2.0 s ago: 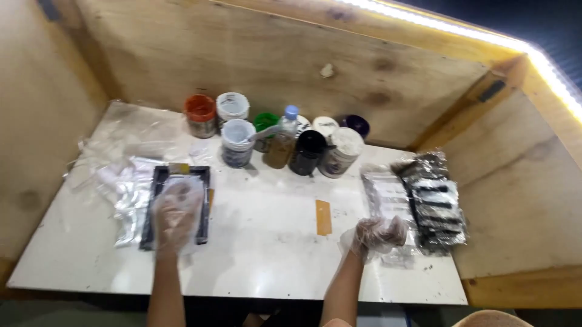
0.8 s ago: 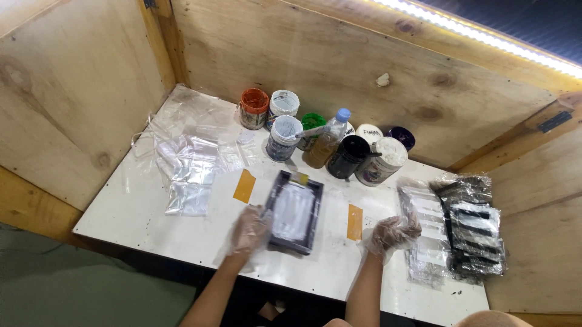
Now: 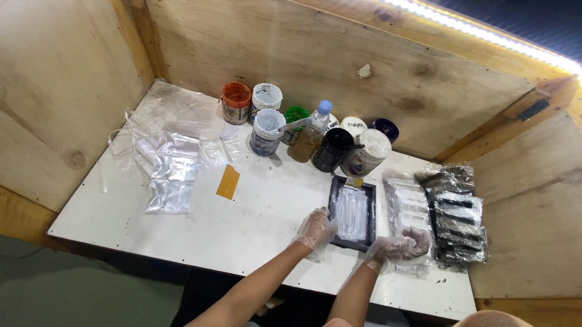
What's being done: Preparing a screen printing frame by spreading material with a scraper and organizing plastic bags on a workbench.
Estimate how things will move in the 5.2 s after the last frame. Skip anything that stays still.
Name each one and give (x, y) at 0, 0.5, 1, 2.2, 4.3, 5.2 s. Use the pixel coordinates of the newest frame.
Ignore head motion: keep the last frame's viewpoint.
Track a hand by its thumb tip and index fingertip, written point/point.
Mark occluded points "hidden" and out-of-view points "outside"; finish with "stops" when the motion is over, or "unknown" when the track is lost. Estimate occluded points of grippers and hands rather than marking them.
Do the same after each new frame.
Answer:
dark screen printing frame: (352, 213) (364, 210) stops
clear plastic bag strip: hidden hidden hidden hidden (268, 190) (295, 193)
left hand: (338, 221)/(332, 220) (330, 206)/(321, 192) (286, 185)/(272, 175) (203, 170)/(186, 171) (243, 183)/(242, 179) (216, 169)/(181, 177)
right hand: (409, 232)/(411, 227) (352, 212)/(355, 206) (305, 198)/(321, 183) (255, 221)/(256, 219) (300, 197)/(306, 188) (321, 193)/(323, 195)

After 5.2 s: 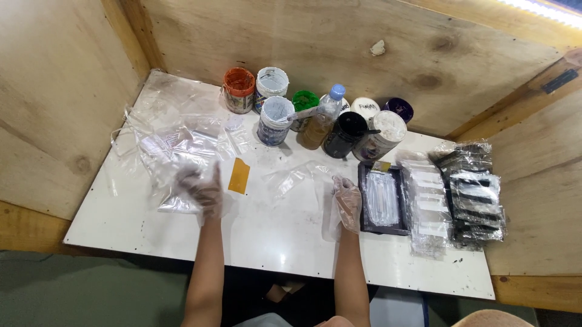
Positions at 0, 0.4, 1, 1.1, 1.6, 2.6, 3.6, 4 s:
left hand: (219, 159)/(184, 170) (268, 185)/(241, 153) (273, 186)/(250, 158) (284, 208)/(274, 169) (254, 173)/(247, 180) (243, 161)/(233, 160) (258, 176)/(243, 157) (261, 172)/(255, 161)
right hand: (329, 178)/(332, 179) (323, 176)/(331, 178) (326, 177)/(332, 176) (326, 177)/(333, 176) (337, 175)/(345, 174) (342, 189)/(342, 189) (347, 204)/(356, 202) (358, 194)/(354, 197)

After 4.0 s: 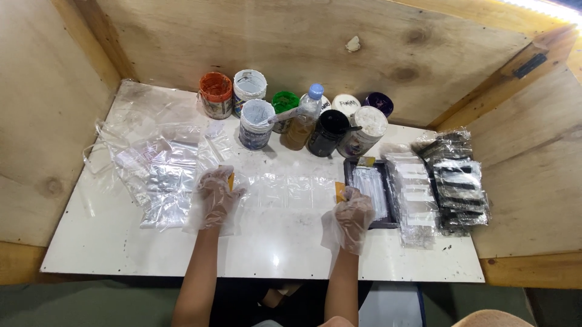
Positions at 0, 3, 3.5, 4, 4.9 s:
left hand: (246, 182)/(239, 171) (212, 179)/(217, 171) (210, 178)/(211, 176) (205, 184)/(209, 181) (217, 176)/(222, 177)
right hand: (345, 195)/(342, 199) (343, 195)/(336, 181) (250, 221)/(242, 202) (240, 226)/(234, 204) (297, 209)/(307, 187)

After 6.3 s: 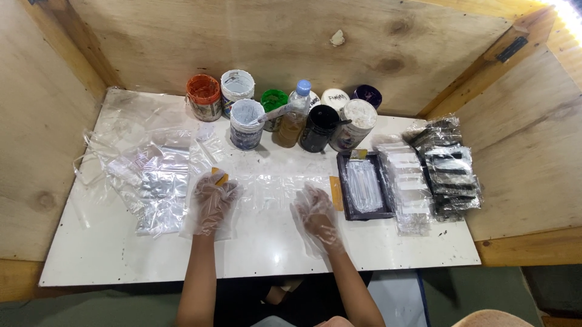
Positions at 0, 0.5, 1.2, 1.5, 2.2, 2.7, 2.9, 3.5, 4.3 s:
dark screen printing frame: (365, 185) (365, 185) (365, 185) (365, 185) (363, 187) (359, 187) (361, 187) (327, 192) (324, 194)
left hand: (218, 176)/(212, 180) (213, 177)/(211, 178) (206, 180)/(208, 176) (203, 181)/(205, 175) (230, 181)/(216, 165) stops
right hand: (296, 206)/(307, 186) (295, 199)/(297, 177) (293, 202)/(301, 180) (319, 182)/(338, 172) (381, 205)/(393, 205) (383, 211)/(392, 209) (383, 211)/(393, 211) (352, 211)/(361, 214) (349, 217)/(356, 218)

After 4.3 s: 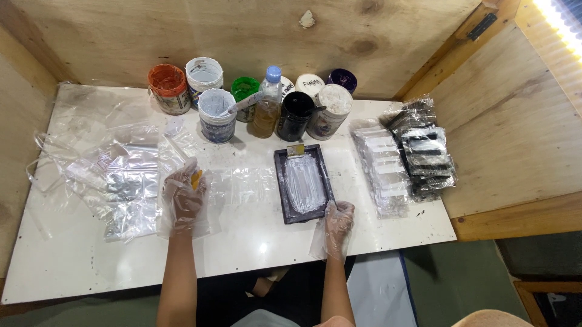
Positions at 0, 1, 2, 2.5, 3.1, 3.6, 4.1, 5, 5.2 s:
left hand: (207, 177)/(195, 162) (207, 180)/(194, 162) (253, 185)/(244, 159) (231, 177)/(225, 154) (259, 192)/(263, 178) (304, 232)/(306, 216) (298, 226)/(308, 227) (288, 201)/(282, 179) (286, 202)/(279, 175)
right hand: (330, 204)/(338, 204) (332, 207)/(342, 201) (263, 206)/(259, 196) (230, 240)/(234, 226) (283, 181)/(281, 182) (311, 172)/(311, 162) (317, 183)/(320, 158) (303, 153)/(299, 140) (296, 155)/(294, 145)

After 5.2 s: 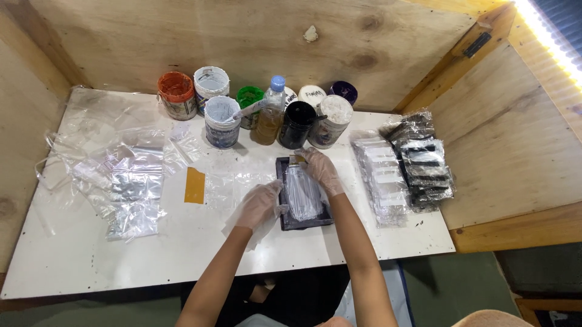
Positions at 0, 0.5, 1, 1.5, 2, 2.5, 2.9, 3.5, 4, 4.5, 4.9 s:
small yellow scraper: (297, 160) (303, 171) (304, 179) (307, 196) (308, 194) (306, 178) (309, 196) (311, 212) (305, 173) (306, 188) (309, 206)
left hand: (290, 207)/(284, 181) (294, 198)/(287, 179) (288, 194)/(283, 181) (282, 193)/(278, 184) (280, 191)/(276, 186) (270, 184)/(272, 181) (278, 191)/(276, 189) (282, 189)/(280, 189) (270, 186)/(271, 184) (271, 184)/(269, 184) (282, 190)/(278, 194)
right hand: (300, 162)/(298, 153) (305, 170)/(310, 170) (305, 180)/(309, 178) (308, 202)/(311, 198) (311, 192)/(311, 192) (312, 181)/(308, 180) (315, 199)/(316, 204) (315, 207)/(317, 210) (319, 173)/(319, 173) (316, 189)/(309, 191) (321, 208)/(311, 207)

